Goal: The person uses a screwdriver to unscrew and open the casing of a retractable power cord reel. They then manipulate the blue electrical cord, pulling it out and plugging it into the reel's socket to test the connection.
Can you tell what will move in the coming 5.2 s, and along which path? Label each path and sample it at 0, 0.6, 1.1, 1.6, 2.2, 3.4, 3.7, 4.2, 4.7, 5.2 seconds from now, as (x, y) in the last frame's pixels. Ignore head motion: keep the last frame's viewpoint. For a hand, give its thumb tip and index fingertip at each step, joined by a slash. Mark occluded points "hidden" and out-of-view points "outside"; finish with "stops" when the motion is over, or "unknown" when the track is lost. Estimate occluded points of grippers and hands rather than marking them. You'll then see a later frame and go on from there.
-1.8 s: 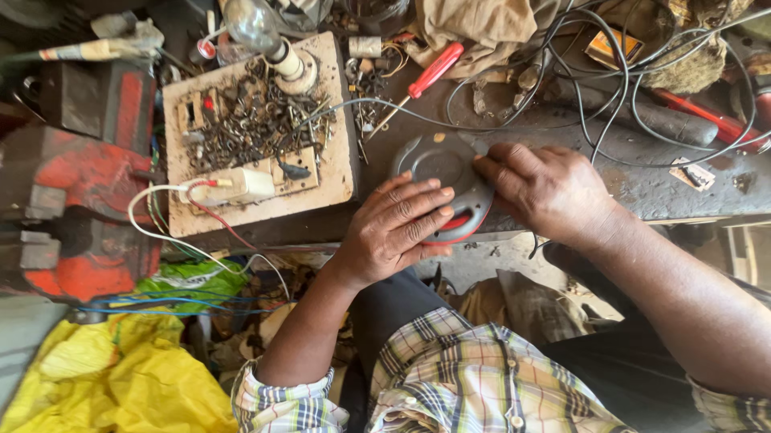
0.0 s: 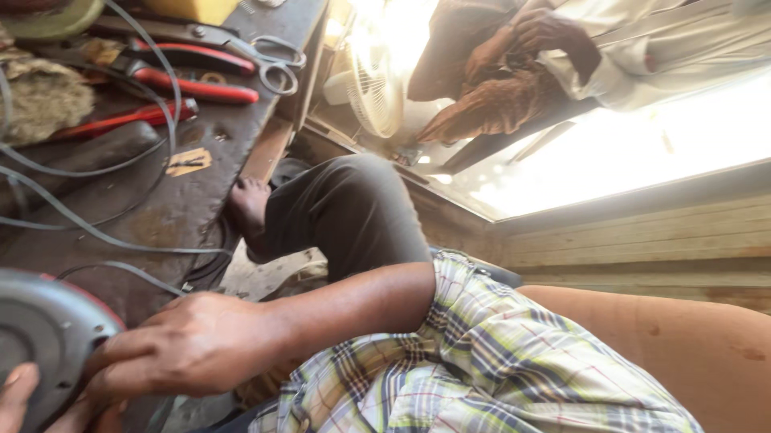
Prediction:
round grey and red cord reel: (42, 343) (69, 317) outside outside (13, 405) (9, 412) (16, 405) (6, 406) (13, 399) (21, 399)
green-handled screwdriver: hidden hidden hidden hidden (99, 229) (111, 383) (115, 381) (115, 384) (121, 385) (116, 396)
right hand: (153, 383)/(102, 393) (144, 374)/(84, 390) (186, 367)/(103, 393) (122, 412)/(94, 396) (106, 248)/(62, 224) (125, 386)/(47, 344) (125, 385)/(42, 342) (113, 390)/(53, 343) (96, 420)/(120, 358) (107, 427)/(105, 360)

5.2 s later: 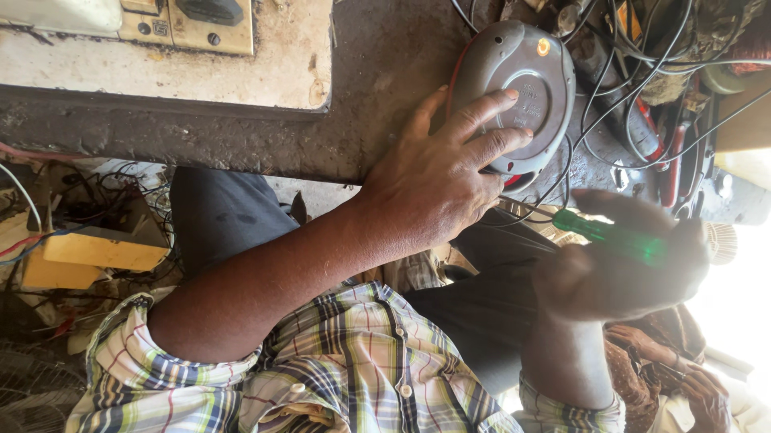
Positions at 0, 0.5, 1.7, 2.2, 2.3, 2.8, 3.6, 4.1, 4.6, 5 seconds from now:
round grey and red cord reel: (513, 106) (515, 105) (513, 102) (517, 99) (514, 98) (519, 98) (523, 90) (527, 88) (532, 93) (539, 84)
green-handled screwdriver: (584, 226) (579, 213) (585, 201) (581, 208) (585, 209) (589, 192) (593, 192) (592, 200) (607, 212) (551, 194)
left hand: (495, 208)/(486, 196) (493, 205)/(485, 199) (495, 194)/(485, 187) (495, 193)/(485, 183) (496, 194)/(484, 183) (495, 194)/(490, 180) (500, 189)/(494, 172) (506, 186)/(495, 171) (506, 187)/(495, 174) (512, 180)/(498, 173)
right hand: (571, 231)/(605, 206) (685, 247)/(688, 218) (606, 217)/(652, 220) (590, 228)/(640, 228) (580, 228)/(639, 225) (599, 209)/(649, 208) (575, 209)/(648, 205) (594, 216)/(650, 221) (590, 223)/(657, 222) (597, 243)/(570, 208)

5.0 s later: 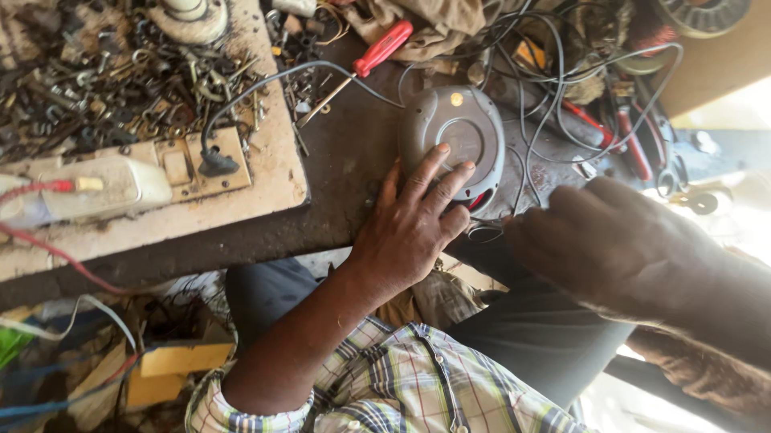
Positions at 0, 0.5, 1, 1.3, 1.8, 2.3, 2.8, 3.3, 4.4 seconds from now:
round grey and red cord reel: (454, 144) (443, 134) (442, 141) (441, 137) (438, 135) (437, 137) (438, 136) (440, 136) (442, 143)
green-handled screwdriver: (501, 224) (501, 220) (502, 216) (502, 214) (472, 206) (474, 207) (477, 207) hidden (488, 219)
left hand: (460, 221)/(449, 219) (451, 216)/(443, 214) (447, 216)/(444, 212) (448, 213)/(443, 209) (442, 212)/(439, 210) (438, 215)/(437, 213) (441, 210)/(437, 209) (440, 208)/(436, 208) (439, 214)/(439, 214)
right hand: (553, 255)/(522, 231) (528, 236)/(519, 205) (521, 231)/(508, 212) (503, 235)/(523, 225) (515, 229)/(506, 214) (487, 226)/(486, 210) (496, 221)/(508, 206) (520, 227)/(510, 222) (492, 239)/(505, 211)

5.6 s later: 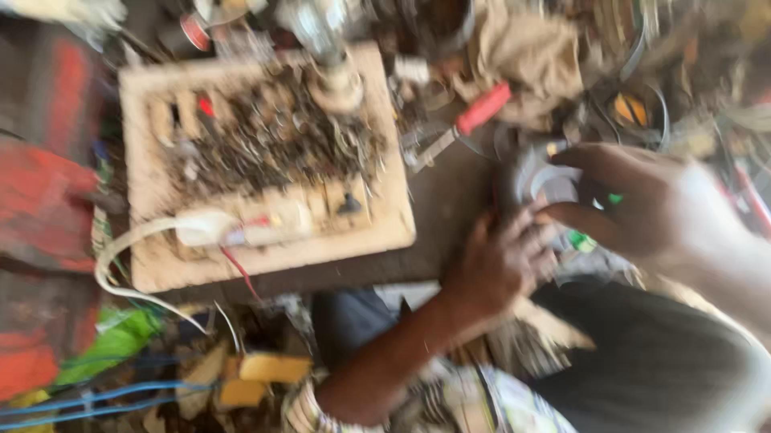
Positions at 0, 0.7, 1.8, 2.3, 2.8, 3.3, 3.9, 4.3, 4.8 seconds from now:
round grey and red cord reel: (545, 192) (572, 195) (522, 164) (517, 220) (703, 411) (592, 357) (648, 421) outside outside
green-handled screwdriver: (585, 238) (417, 243) (598, 395) (578, 431) outside outside outside outside outside
small metal screw: hidden hidden hidden (574, 363) (666, 430) outside outside outside outside
left hand: (552, 273)/(556, 261) (561, 283)/(573, 247) (534, 169)/(525, 82) (537, 230)/(501, 156) (697, 419)/(693, 367) (578, 350)/(602, 319) (647, 403)/(674, 373) outside outside
right hand: (577, 191)/(583, 158) (387, 196)/(396, 189) (593, 336)/(591, 336) (579, 374)/(577, 376) outside outside outside outside outside

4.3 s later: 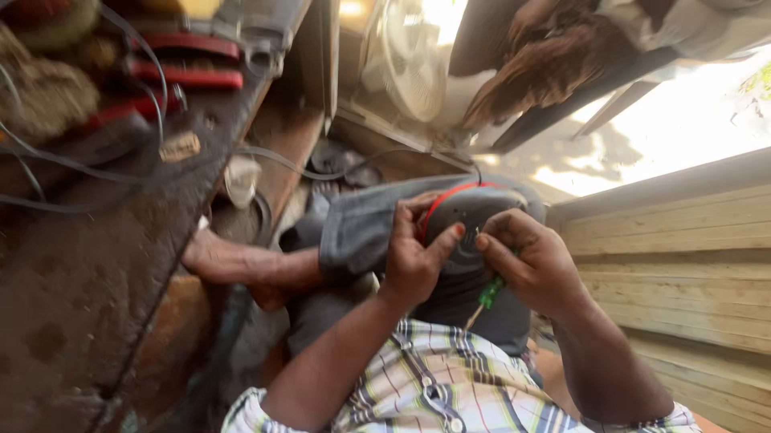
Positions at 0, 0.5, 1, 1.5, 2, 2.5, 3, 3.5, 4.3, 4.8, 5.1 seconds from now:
round grey and red cord reel: (470, 224) (459, 215) (447, 207) (446, 218) (415, 225) (410, 235) (420, 234) (419, 231) (411, 210) (407, 206) (405, 204)
green-handled screwdriver: (487, 298) (471, 282) (475, 273) (481, 261) (503, 224) (526, 226) (452, 250) (445, 243) (456, 243) (450, 235) (455, 231)
small metal screw: (478, 231) (463, 220) (458, 220) (450, 214) (410, 210) (406, 214) (403, 218) (406, 207) stops
left hand: (455, 227)/(436, 198) (459, 233)/(434, 205) (453, 229)/(426, 200) (449, 232)/(425, 204) (413, 223)/(389, 202) (395, 221)/(385, 199) (413, 225)/(396, 202) (417, 222)/(397, 201) (416, 220)/(390, 189) stops
right hand: (479, 238)/(481, 238) (468, 229)/(474, 225) (462, 230)/(467, 225) (483, 229)/(485, 213) (527, 224)/(540, 207) (527, 242)/(555, 217) (465, 283)/(479, 263) (455, 275)/(471, 252) (462, 270)/(477, 252) (457, 255)/(459, 234) (455, 244)/(462, 223)

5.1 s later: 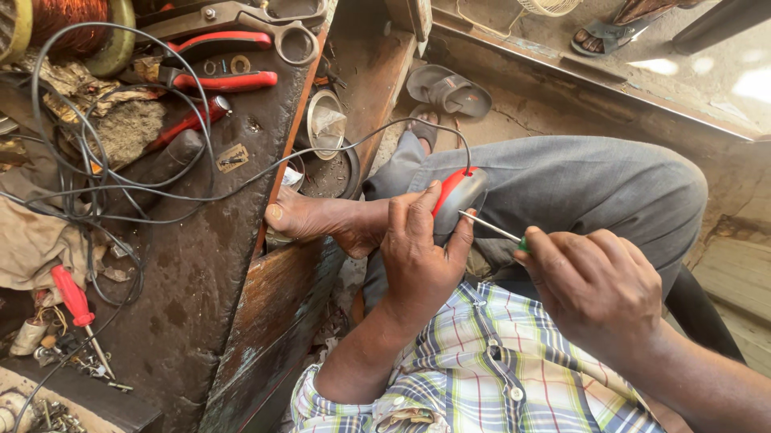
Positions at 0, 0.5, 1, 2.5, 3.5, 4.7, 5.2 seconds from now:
green-handled screwdriver: (520, 242) (526, 241) (526, 239) (529, 238) (535, 246) (533, 250) (540, 255)
small metal screw: (460, 213) (465, 212) (464, 212) (471, 218) (472, 221) (471, 223) (480, 228)
left hand: (470, 216)/(437, 180) (472, 218)/(442, 182) (472, 219)/(440, 184) (477, 222)/(445, 191) (477, 223)/(447, 196) (478, 223)/(446, 196) (480, 228)/(450, 198)
right hand: (519, 257)/(531, 233) (520, 249)/(537, 234) (519, 245)/(536, 232) (526, 242)/(535, 218) (527, 255)/(542, 232) (532, 255)/(546, 243) (540, 272)/(550, 247)

